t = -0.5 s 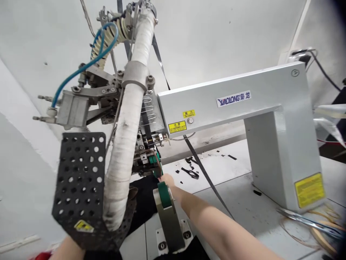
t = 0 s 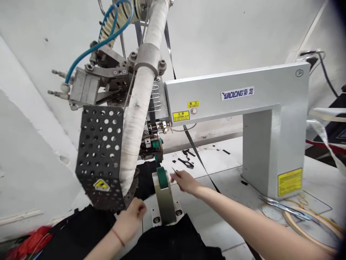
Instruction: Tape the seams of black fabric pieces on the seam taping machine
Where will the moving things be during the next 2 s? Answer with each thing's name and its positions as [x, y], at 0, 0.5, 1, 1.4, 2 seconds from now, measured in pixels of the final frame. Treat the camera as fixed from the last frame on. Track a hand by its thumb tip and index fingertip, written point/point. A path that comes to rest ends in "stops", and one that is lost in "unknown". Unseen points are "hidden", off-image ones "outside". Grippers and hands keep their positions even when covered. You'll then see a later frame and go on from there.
small thread snips: [177, 173] [193, 227] [201, 243] [193, 204] [193, 173]
black fabric piece: [170, 244] outside outside outside [169, 220]
right hand: [171, 176]/[171, 183] [188, 246]/[187, 237] outside/[199, 250] [188, 211]/[192, 215] [182, 171]/[182, 177]

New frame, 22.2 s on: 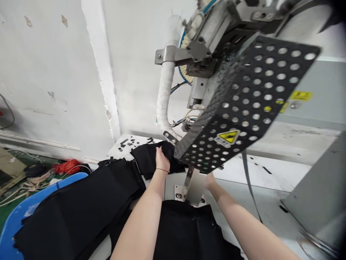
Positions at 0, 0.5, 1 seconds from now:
black fabric piece: [184, 233] [184, 233] [204, 252]

